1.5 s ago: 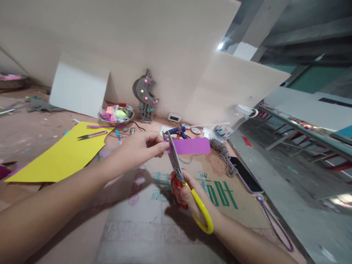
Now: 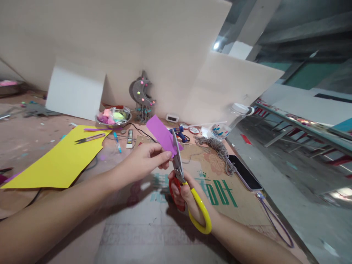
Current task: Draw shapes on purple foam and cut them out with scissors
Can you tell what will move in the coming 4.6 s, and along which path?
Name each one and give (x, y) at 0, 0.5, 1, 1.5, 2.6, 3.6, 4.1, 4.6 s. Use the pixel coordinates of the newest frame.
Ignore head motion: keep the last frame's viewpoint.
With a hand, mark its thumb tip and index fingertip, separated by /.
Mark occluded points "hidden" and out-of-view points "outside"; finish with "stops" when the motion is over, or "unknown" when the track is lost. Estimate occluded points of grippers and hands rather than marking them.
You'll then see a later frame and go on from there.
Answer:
purple foam strip: (162, 134) (164, 132) (165, 131) (170, 129) (178, 129) (188, 148) stops
left hand: (173, 153)/(166, 166) (171, 149)/(166, 162) (169, 148)/(164, 161) (166, 146)/(163, 157) (167, 141)/(162, 152) (169, 149)/(164, 154) stops

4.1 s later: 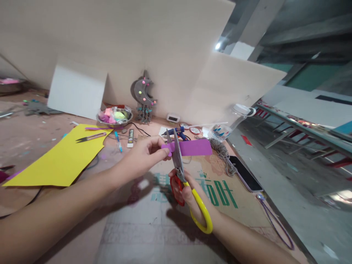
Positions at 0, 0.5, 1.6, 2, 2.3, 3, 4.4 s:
purple foam strip: (190, 148) (191, 146) (188, 155) (184, 158) (183, 160) (180, 164) (184, 130)
left hand: (171, 150)/(165, 154) (172, 149)/(165, 154) (169, 145)/(165, 152) (168, 143)/(163, 151) (169, 141)/(162, 151) (167, 141)/(160, 151) (169, 148)/(164, 161)

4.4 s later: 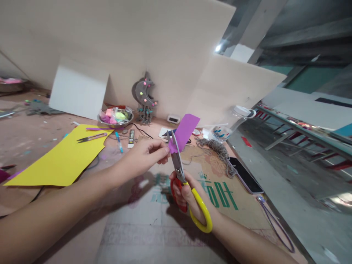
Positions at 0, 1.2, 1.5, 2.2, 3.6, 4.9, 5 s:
purple foam strip: (185, 131) (186, 135) (187, 138) (190, 146) (189, 147) (188, 155) (188, 155)
left hand: (170, 149)/(165, 162) (166, 147)/(163, 155) (165, 146)/(160, 155) (168, 150)/(164, 156) stops

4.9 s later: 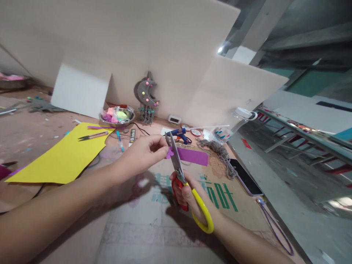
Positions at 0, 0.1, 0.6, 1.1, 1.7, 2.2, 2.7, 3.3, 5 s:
scissors with red and yellow handles: (181, 177) (181, 178) (181, 177) (181, 177) (185, 165) (183, 160) (183, 160) (193, 161) (212, 182)
purple foam strip: (189, 155) (189, 156) (188, 158) (184, 166) (167, 162) (167, 162) (167, 162) (174, 164) (183, 180)
small purple foam flower cutout: hidden hidden hidden hidden (156, 141) (140, 150) (145, 152) stops
left hand: (167, 149)/(165, 155) (167, 149)/(165, 155) (167, 149)/(164, 155) (166, 146)/(162, 153) (154, 139)/(149, 146) (139, 154)/(133, 156) (146, 145)/(148, 141) (168, 167)/(168, 167) (175, 170)/(167, 178)
right hand: (184, 187)/(170, 181) (184, 187)/(170, 181) (184, 187)/(170, 181) (182, 186)/(170, 179) (189, 168)/(177, 170) (186, 157)/(179, 166) (186, 160)/(177, 166) (194, 161)/(185, 165) (197, 186)/(202, 174)

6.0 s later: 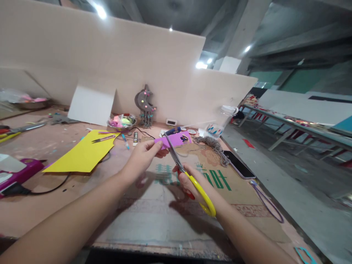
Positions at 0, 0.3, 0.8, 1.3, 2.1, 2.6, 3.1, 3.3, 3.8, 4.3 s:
purple foam strip: (176, 140) (177, 140) (174, 141) (166, 180) stops
small purple foam square: hidden hidden hidden (162, 139) (164, 142) (166, 146) (166, 145) (165, 143) stops
left hand: (167, 140)/(166, 149) (168, 142)/(167, 151) (166, 142)/(163, 151) (167, 139)/(159, 148) (168, 144)/(167, 150) (171, 147)/(169, 153) (170, 147)/(169, 152) (168, 145)/(168, 151) (167, 145)/(165, 150) (166, 143)/(165, 149)
right hand: (178, 172)/(174, 174) (178, 171)/(174, 174) (177, 171)/(176, 174) (186, 172)/(177, 168) (182, 180)/(172, 173) stops

